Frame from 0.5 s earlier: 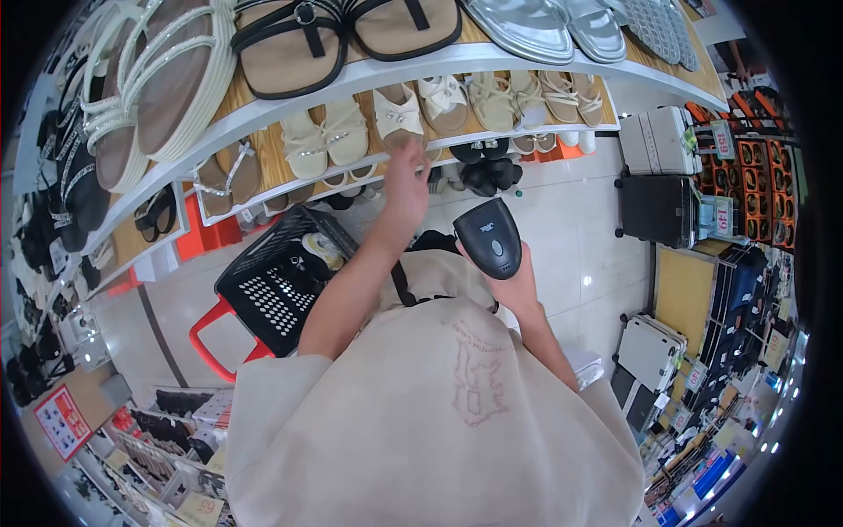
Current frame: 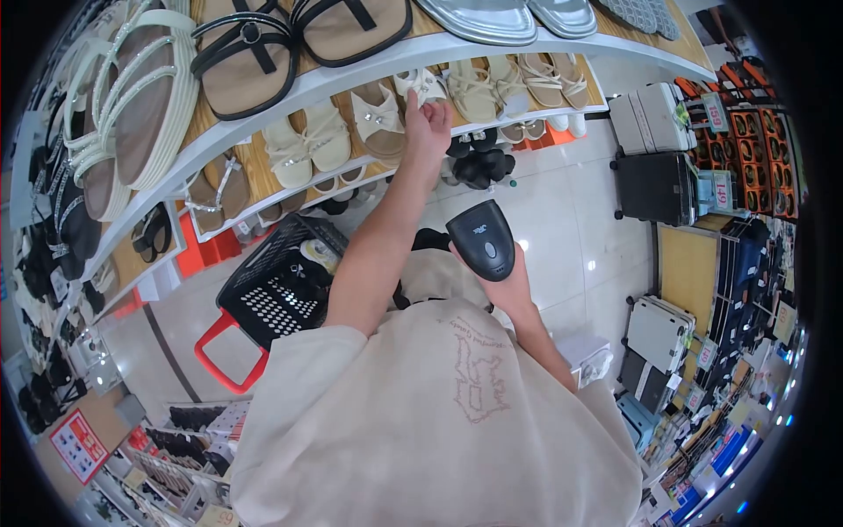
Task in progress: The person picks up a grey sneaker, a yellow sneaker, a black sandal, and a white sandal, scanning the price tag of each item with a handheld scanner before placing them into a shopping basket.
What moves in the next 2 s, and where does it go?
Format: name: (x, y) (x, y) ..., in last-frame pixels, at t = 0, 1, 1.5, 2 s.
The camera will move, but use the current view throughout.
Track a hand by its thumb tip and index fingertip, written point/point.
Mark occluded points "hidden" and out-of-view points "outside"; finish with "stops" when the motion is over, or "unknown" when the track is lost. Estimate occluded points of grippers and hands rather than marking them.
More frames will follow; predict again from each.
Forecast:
white sandal with bow: (421, 92) (458, 158) (454, 173) (416, 188)
black handheld barcode scanner: (482, 240) (523, 220) (528, 235) (511, 281)
left hand: (409, 89)/(423, 104) (432, 204)/(443, 214) (418, 224)/(436, 227) (422, 235)/(406, 184)
right hand: (460, 254)/(465, 242) (493, 214)/(509, 190) (488, 227)/(513, 195) (472, 273)/(491, 232)

